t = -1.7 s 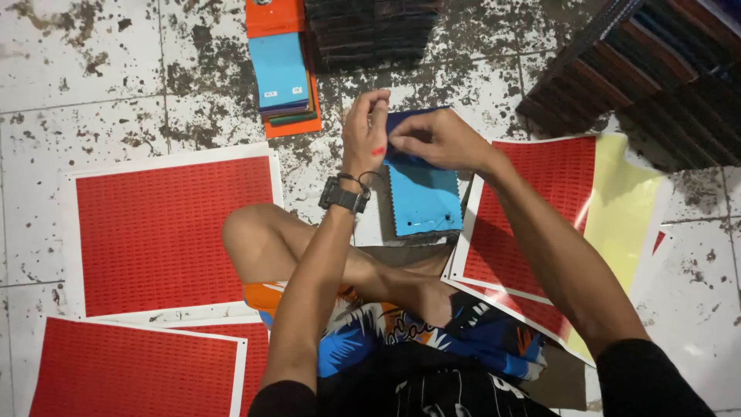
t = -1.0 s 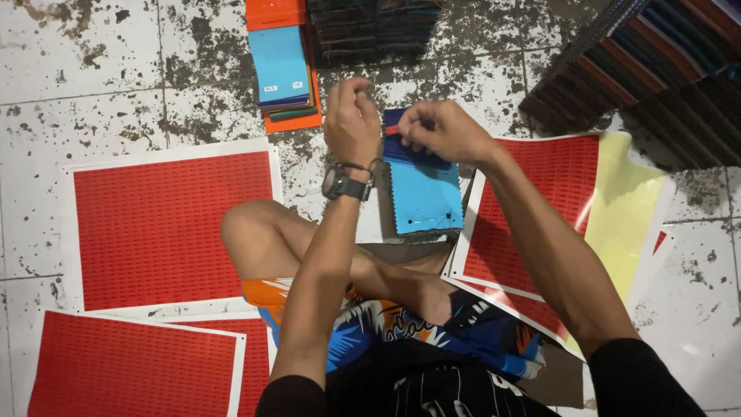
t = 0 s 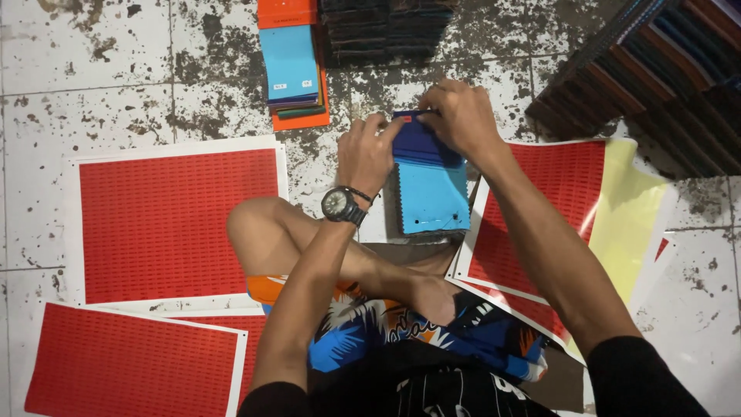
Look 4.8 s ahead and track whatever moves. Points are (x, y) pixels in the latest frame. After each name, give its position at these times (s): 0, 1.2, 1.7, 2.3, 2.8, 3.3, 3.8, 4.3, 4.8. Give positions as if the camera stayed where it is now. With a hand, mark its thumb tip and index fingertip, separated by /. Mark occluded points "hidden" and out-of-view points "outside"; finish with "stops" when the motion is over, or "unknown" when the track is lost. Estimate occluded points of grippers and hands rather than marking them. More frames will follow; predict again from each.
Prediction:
partly peeled red and yellow sticker sheet: (574, 225) (574, 225) (574, 225) (574, 225) (574, 225) (588, 228) (583, 229) (605, 233) (597, 235)
left hand: (384, 133)/(399, 123) (373, 125)/(387, 100) (398, 139)/(408, 124) (397, 140)/(408, 123) (438, 144)/(450, 133) (551, 270)/(578, 263) (554, 282)/(575, 268) (602, 279)/(598, 255) (585, 274)/(593, 263)
right hand: (427, 117)/(426, 109) (444, 133)/(431, 112) (448, 216)/(442, 201) (444, 268)/(442, 251) (467, 251)/(456, 235) (587, 285)/(588, 274) (568, 282)/(573, 277) (599, 288)/(593, 273) (569, 271)/(576, 267)

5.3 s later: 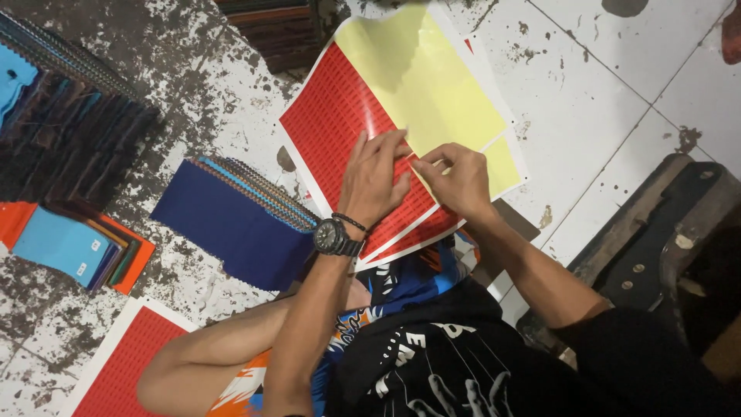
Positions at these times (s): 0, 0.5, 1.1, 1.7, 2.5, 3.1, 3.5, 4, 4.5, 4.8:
left hand: (408, 174)/(406, 132) (417, 162)/(391, 124) (416, 162)/(391, 123) (399, 164)/(377, 124) (398, 144)/(365, 79) (407, 145)/(368, 92) (384, 133)/(353, 85) (393, 133)/(353, 74) (357, 99)/(329, 82) (376, 121)/(340, 74)
right hand: (422, 166)/(422, 159) (423, 161)/(422, 156) (417, 152)/(421, 150) (461, 115)/(459, 119) (407, 156)/(413, 147) (429, 152)/(424, 142) (398, 149)/(408, 143) (407, 138)/(409, 140) (388, 142)/(402, 131) (391, 133)/(399, 128)

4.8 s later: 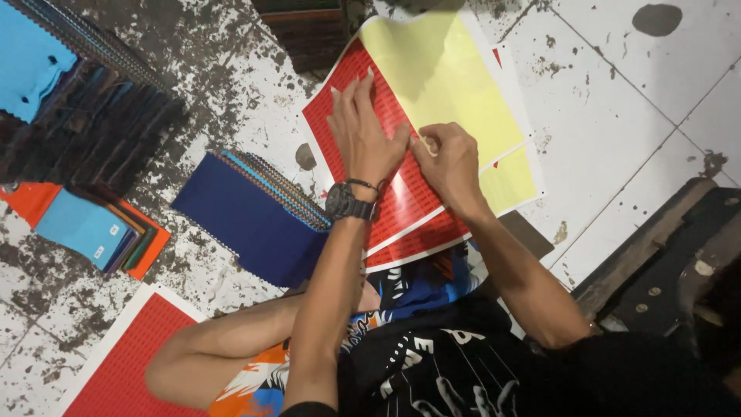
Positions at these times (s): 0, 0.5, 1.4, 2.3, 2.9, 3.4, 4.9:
fabric swatch book: (252, 217) (252, 217) (252, 217) (252, 217) (252, 217) (249, 232) (254, 227)
small red sticker: hidden hidden (298, 178) (215, 263) hidden hidden hidden
left hand: (400, 126)/(368, 77) (411, 136)/(376, 67) (268, 124)/(308, 111) (174, 241)/(166, 229) (188, 229)/(189, 209) (190, 238)/(172, 205) (177, 233)/(190, 211)
right hand: (413, 139)/(422, 134) (420, 145)/(425, 149) (356, 117)/(355, 100) (193, 193)/(198, 191) (212, 190)/(214, 184) (185, 186)/(192, 184) (202, 195)/(212, 191)

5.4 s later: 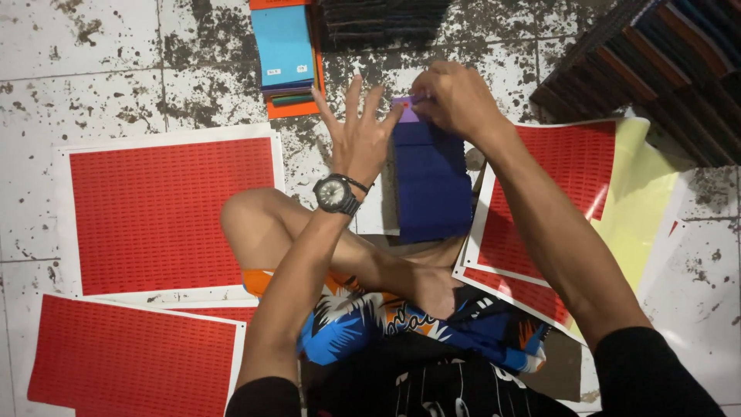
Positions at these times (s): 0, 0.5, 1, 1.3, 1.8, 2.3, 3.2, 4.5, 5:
small red sticker: hidden (390, 109) (404, 110) (405, 104) (403, 105) (402, 104) hidden hidden hidden
small red sticker: hidden (368, 142) (384, 146) hidden hidden hidden (371, 138) hidden (376, 138)
left hand: (372, 122)/(400, 106) (366, 110)/(366, 73) (382, 113)/(384, 76) (363, 122)/(383, 106) (378, 120)/(398, 109) (356, 116)/(375, 84) (378, 115)/(385, 81) (380, 122)/(398, 106) (368, 107)/(379, 89)
right hand: (418, 106)/(418, 96) (428, 138)/(422, 133) (414, 111)/(413, 118) (412, 110)/(414, 112) (425, 100)/(426, 92) (416, 98)/(423, 93) (415, 123)/(413, 115) (425, 98)/(422, 88) (418, 113)/(423, 107)

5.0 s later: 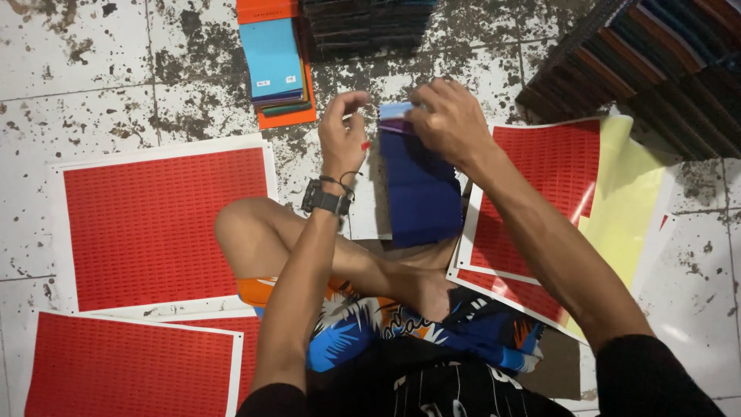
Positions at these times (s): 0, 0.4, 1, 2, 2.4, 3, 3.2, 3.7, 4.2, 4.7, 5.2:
small red sticker: (366, 145) (386, 134) (395, 113) (390, 113) hidden hidden hidden hidden hidden hidden hidden
small red sticker: hidden hidden hidden hidden hidden (390, 138) (392, 121) (391, 113) (392, 114) hidden hidden
left hand: (356, 115)/(366, 97) (383, 85)/(390, 82) (360, 105)/(370, 100) (364, 127)/(376, 107) (359, 96)/(367, 88) (374, 78)/(384, 76) (352, 86)/(356, 76) (373, 129)/(387, 125) (372, 128)/(388, 115) (369, 120)/(385, 110) (373, 113)/(384, 120)
right hand: (406, 118)/(410, 113) (397, 136)/(391, 136) (399, 119)/(397, 121) (413, 100)/(411, 114) (415, 143)/(414, 136) (398, 137)/(394, 137) (399, 128)/(397, 131) (398, 115)/(401, 121) (422, 109)/(414, 103) (409, 118)/(423, 128) (414, 130)/(405, 105)

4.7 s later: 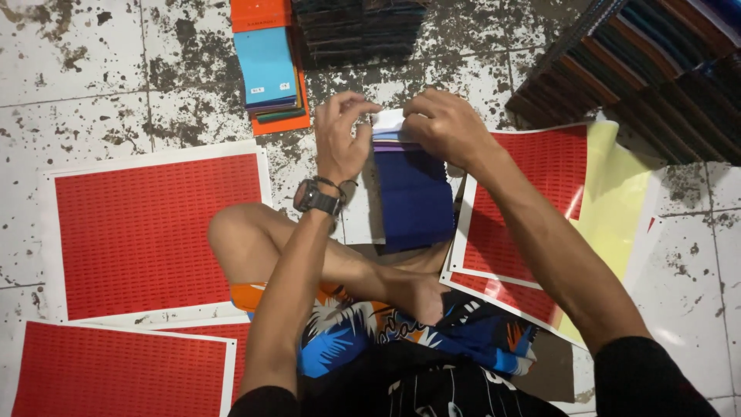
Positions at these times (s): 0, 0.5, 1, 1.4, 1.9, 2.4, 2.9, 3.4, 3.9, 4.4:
left hand: (361, 124)/(376, 114) (365, 117)/(376, 124) (376, 139)/(383, 132) (373, 144)/(382, 132) (380, 161)/(362, 143) (530, 218)/(549, 210) (540, 254)/(570, 218) (576, 246)/(573, 214) (556, 230)/(581, 210) (558, 238)/(586, 201)
right hand: (400, 122)/(414, 131) (405, 134)/(396, 109) (435, 186)/(428, 186) (426, 253)/(425, 237) (440, 172)/(466, 149) (593, 220)/(597, 209) (561, 239)/(572, 233) (588, 234)/(586, 232) (560, 226)/(571, 223) (578, 221)/(584, 227)

